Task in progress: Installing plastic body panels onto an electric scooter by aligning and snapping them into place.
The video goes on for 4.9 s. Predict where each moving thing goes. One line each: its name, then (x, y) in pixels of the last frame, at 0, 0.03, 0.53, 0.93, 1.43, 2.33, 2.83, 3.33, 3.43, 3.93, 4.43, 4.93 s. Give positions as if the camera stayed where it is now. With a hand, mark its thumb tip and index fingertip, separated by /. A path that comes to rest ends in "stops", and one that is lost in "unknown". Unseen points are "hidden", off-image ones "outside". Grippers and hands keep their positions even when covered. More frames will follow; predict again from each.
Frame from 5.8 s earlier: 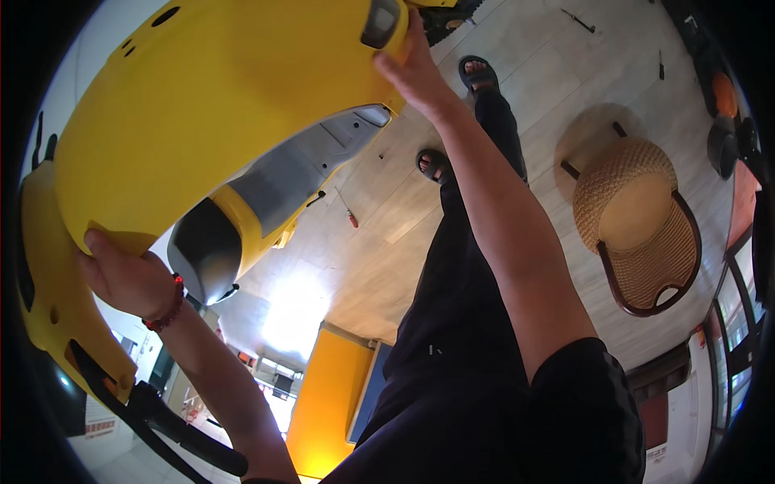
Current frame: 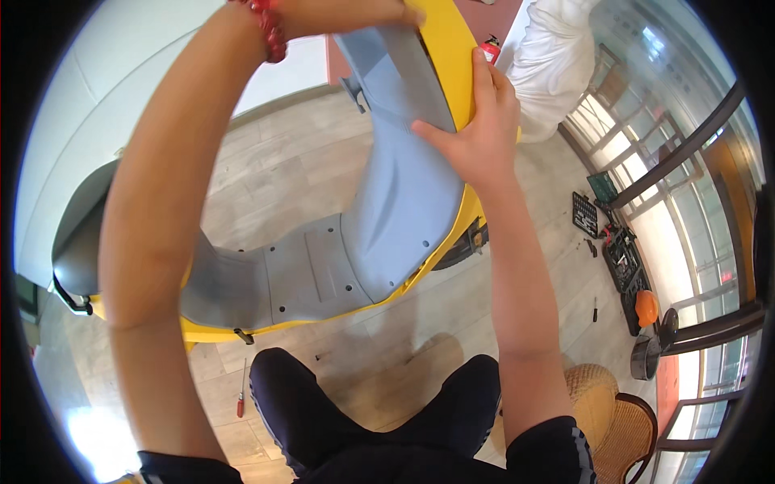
yellow scooter front panel: (453, 54) (448, 51) (430, 28) (434, 24) (435, 11) (428, 19) (443, 24) (440, 51) (449, 55) (449, 62) (446, 61) (448, 53)
left hand: outside (416, 5)/outside (370, 19)/outside (359, 27)/outside (372, 20)/outside outside outside outside outside outside outside outside
right hand: (418, 125)/(473, 51) (420, 125)/(474, 51) (395, 83)/outside (410, 77)/(461, 1) (390, 62)/outside (401, 39)/outside outside (433, 64)/(458, 10) (432, 85)/(461, 17) (431, 79)/(465, 16) (430, 68)/(462, 9) (452, 64)/(465, 4)

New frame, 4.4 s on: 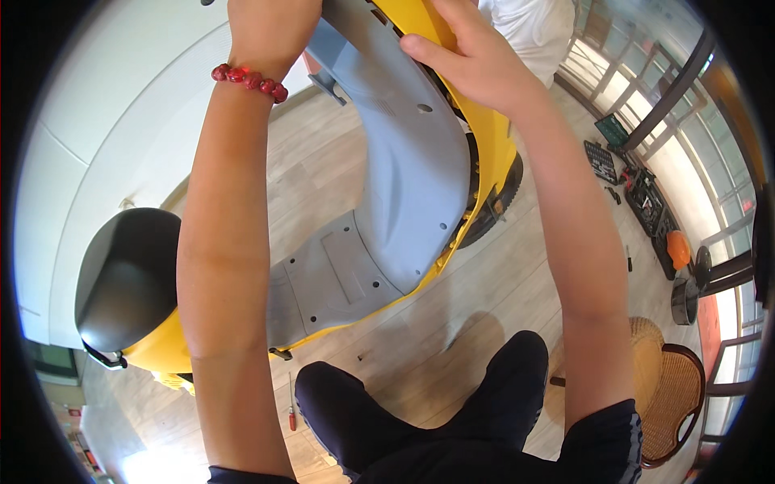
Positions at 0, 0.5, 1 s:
yellow scooter front panel: (426, 27) (426, 17) (411, 3)
right hand: (411, 38)/outside (434, 28)/outside (427, 19)/outside

